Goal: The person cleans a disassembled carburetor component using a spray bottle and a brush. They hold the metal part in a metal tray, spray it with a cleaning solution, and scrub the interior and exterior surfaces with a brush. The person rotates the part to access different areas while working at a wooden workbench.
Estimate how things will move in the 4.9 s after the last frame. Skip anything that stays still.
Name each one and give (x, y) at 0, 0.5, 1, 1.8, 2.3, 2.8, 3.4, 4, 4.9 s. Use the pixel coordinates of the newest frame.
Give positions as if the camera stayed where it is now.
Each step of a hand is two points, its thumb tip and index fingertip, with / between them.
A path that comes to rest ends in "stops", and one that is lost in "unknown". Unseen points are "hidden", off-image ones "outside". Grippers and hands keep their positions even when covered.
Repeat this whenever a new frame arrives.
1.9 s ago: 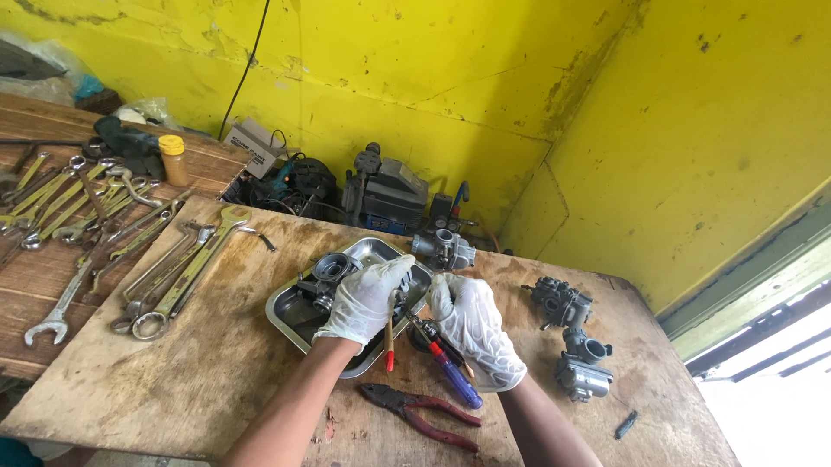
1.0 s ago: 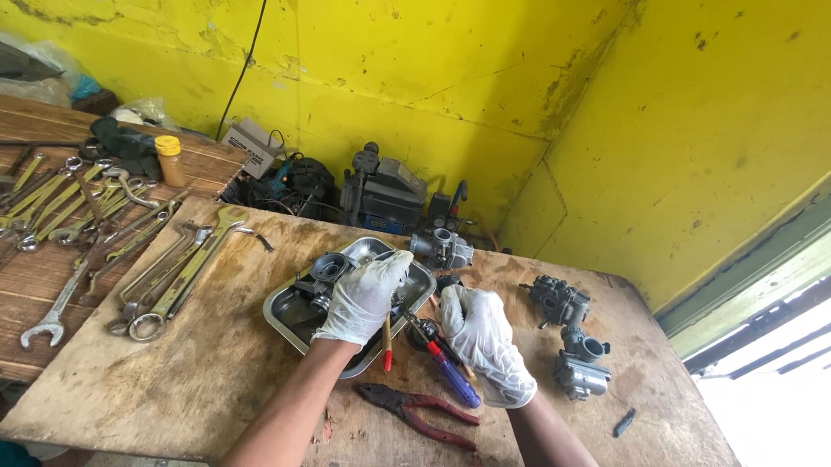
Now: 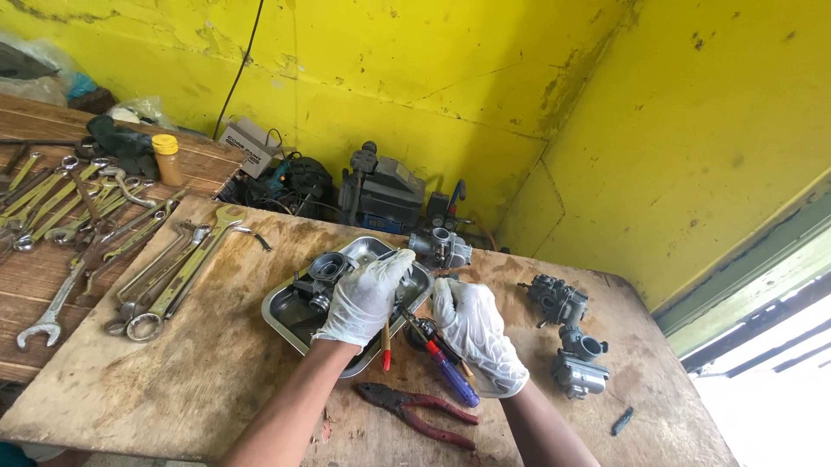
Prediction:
clear spray bottle with black nozzle: hidden (470, 361) (466, 356) (491, 357) (471, 360) (472, 357) (473, 360) (509, 344) (536, 333)
left hand: (396, 282)/(410, 258) (398, 287)/(413, 257) (395, 283)/(413, 257) (383, 275)/(409, 248) (389, 277)/(408, 252) (397, 280)/(414, 257) (394, 281)/(410, 258) (401, 288)/(411, 249) (402, 281)/(393, 243)
right hand: (439, 286)/(442, 310) (432, 277)/(435, 303) (429, 273)/(431, 300) (472, 326)/(448, 303) (437, 322)/(433, 310) (440, 318)/(434, 311) (440, 315)/(435, 315) (506, 297)/(505, 278) (440, 314)/(452, 263)

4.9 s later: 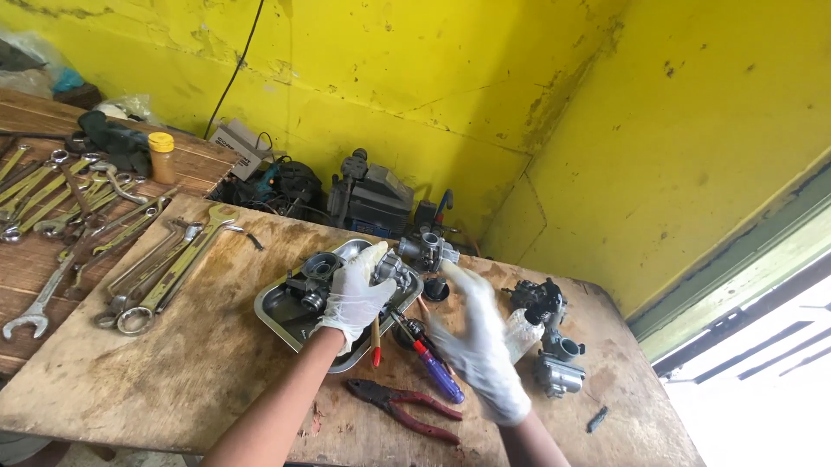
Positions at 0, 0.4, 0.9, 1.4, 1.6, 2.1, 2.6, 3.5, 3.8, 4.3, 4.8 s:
silver metal carburetor bowl: (392, 271) (381, 276) (383, 266) (451, 258) (469, 265) (465, 283) (450, 307) (451, 319) stops
black round carburetor cap: (435, 289) (435, 289) (435, 289) (435, 289) (435, 289) (435, 289) (435, 289) (435, 289) (435, 289) (432, 289) (420, 266)
left hand: (394, 281)/(385, 244) (393, 288)/(385, 246) (358, 261)/(346, 227) (354, 257)/(346, 226) (344, 250)/(334, 224) (346, 255)/(335, 226) (346, 256)/(335, 223) (349, 258)/(338, 226) (350, 259)/(339, 228) (355, 261)/(345, 233) (358, 262)/(348, 234)
right hand: (430, 312)/(443, 263) (370, 295)/(380, 247) (379, 279)/(394, 237) (429, 265)/(452, 241) (453, 271)/(477, 263) (463, 286)/(473, 285) (443, 309)/(453, 305) (448, 310)/(450, 294) (458, 284)/(455, 281) (436, 290)/(441, 284) (424, 273)/(427, 260)

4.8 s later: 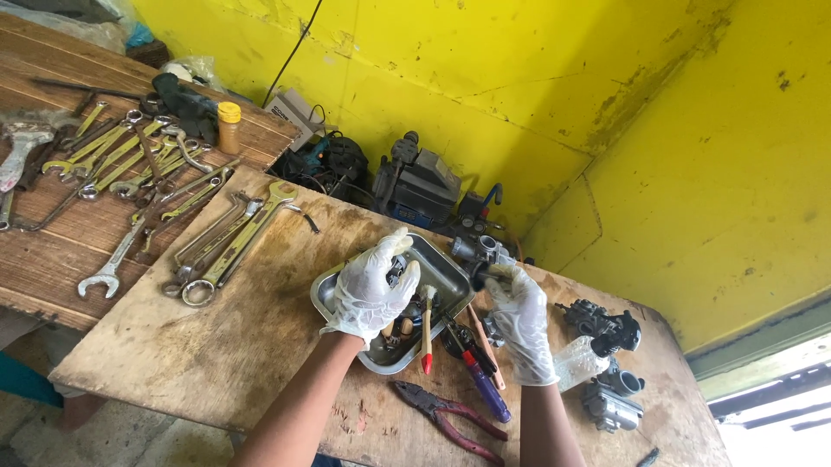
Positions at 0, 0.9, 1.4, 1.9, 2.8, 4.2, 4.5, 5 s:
black round carburetor cap: (482, 275) (408, 261) (395, 241) (387, 247) (413, 261) (421, 277) (425, 279) (418, 272)
wooden brush with red tip: (426, 330) (426, 330) (426, 278) (415, 269) (469, 295) (469, 288) (471, 284) (451, 301)
left hand: (421, 264)/(413, 234) (424, 271)/(417, 236) (409, 245)/(407, 239) (404, 256)/(392, 247) (414, 242)/(422, 248) (420, 259)/(415, 259) (445, 277)/(430, 260) (427, 251)/(417, 251)
right hand: (482, 280)/(486, 266) (429, 275)/(445, 256) (432, 290)/(425, 279) (410, 293)/(417, 276) (427, 295)/(446, 278) (435, 282)/(453, 265) (450, 280)/(463, 262) (439, 305)/(441, 284)

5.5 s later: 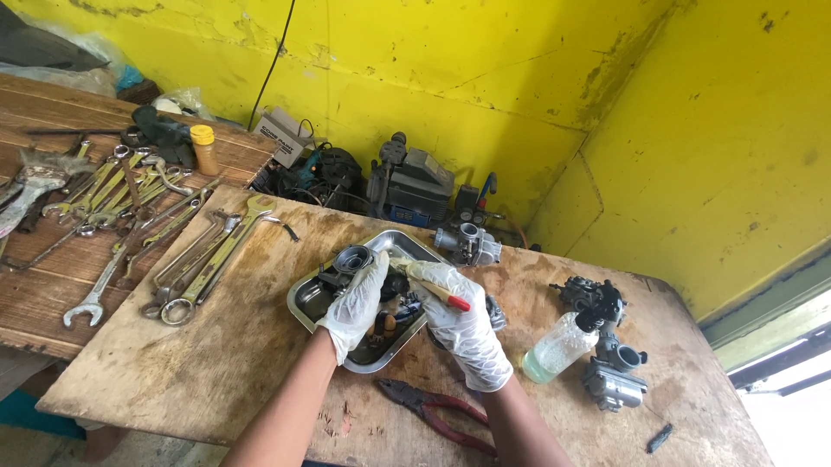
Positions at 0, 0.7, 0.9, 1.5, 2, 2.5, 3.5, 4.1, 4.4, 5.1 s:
black round carburetor cap: (393, 282) (393, 280) (385, 280) (391, 279) (380, 279) (378, 278) (390, 288) (372, 275) stops
wooden brush with red tip: (432, 287) (432, 299) (434, 292) (444, 281) (427, 288) (420, 302) (441, 286) (435, 301) (438, 290) (416, 308)
left hand: (409, 246)/(397, 250) (412, 247)/(402, 251) (390, 235)/(391, 244) (395, 256)/(400, 269) (382, 252)/(392, 262) (369, 246)/(382, 254) (394, 275)/(390, 253) (356, 256)/(370, 247) (387, 291)/(365, 253) (357, 241)/(378, 260)
right hand: (417, 291)/(415, 270) (398, 297)/(399, 283) (413, 301)/(413, 290) (408, 272)/(417, 263) (384, 289)/(394, 306) (388, 312)/(395, 290) (407, 288)/(424, 264) (403, 297)/(413, 282) (412, 284)/(424, 270) (383, 305)/(394, 288)

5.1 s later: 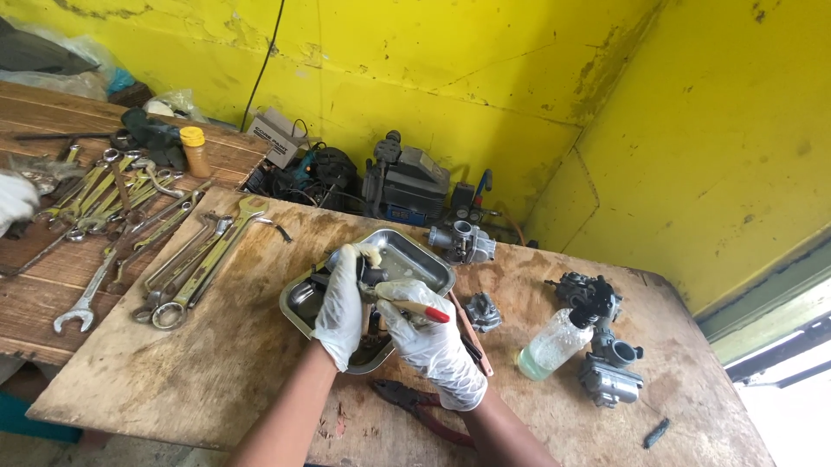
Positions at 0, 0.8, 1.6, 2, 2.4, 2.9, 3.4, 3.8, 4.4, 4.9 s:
wooden brush with red tip: (408, 305) (448, 283) (421, 297) (417, 304) (416, 307) (411, 308) (434, 297) (417, 302) (442, 285) (439, 286)
left hand: (348, 239)/(370, 258) (351, 241)/(381, 262) (368, 247)/(379, 240) (365, 249)/(377, 248) (356, 254)/(361, 240) (356, 254)/(373, 239) (348, 234)/(374, 245) (328, 236)/(374, 249) (345, 237)/(390, 249) (357, 248)/(381, 244)
right hand: (375, 303)/(385, 285) (402, 286)/(410, 274) (400, 279)/(408, 269) (393, 296)/(404, 280) (435, 293)/(399, 292) (394, 305)/(390, 285) (394, 293)/(405, 277) (383, 316)/(391, 292) (403, 277)/(414, 258) (396, 283)/(410, 264)

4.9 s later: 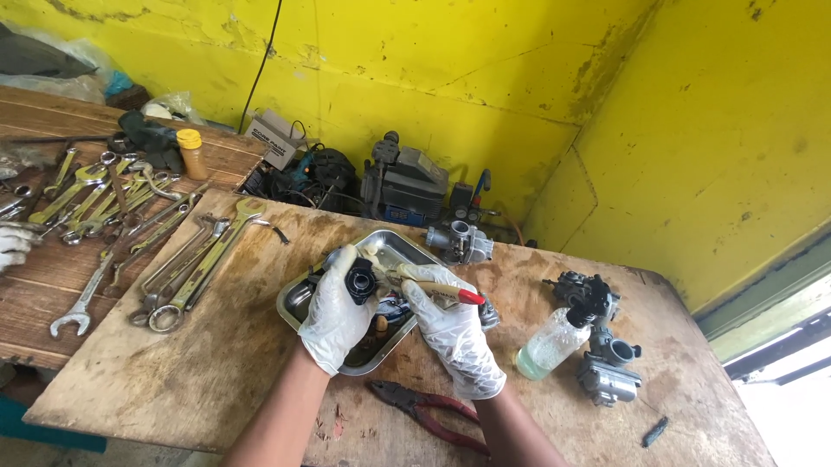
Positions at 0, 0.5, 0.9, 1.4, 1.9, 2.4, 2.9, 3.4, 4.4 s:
black round carburetor cap: (361, 279) (358, 273) (353, 271) (353, 272) (354, 268) (374, 271) (381, 266) (376, 269) (376, 278)
wooden brush with red tip: (434, 287) (429, 295) (414, 310) (430, 298) (435, 290) (434, 287) (445, 278) stops
left hand: (352, 250)/(377, 245) (351, 239)/(374, 242) (343, 242)/(359, 243) (342, 248)/(359, 243) (332, 243)/(357, 241) (380, 258)/(386, 231) (400, 271)/(400, 240) (393, 269)/(392, 245) (384, 251)/(374, 238)
right hand: (391, 284)/(405, 265) (393, 286)/(401, 269) (380, 315)/(382, 297) (388, 296)/(392, 281) (393, 284)/(406, 266) (387, 280)/(405, 264) (403, 269)/(421, 254) (404, 271)/(417, 255) (398, 274)/(413, 257)

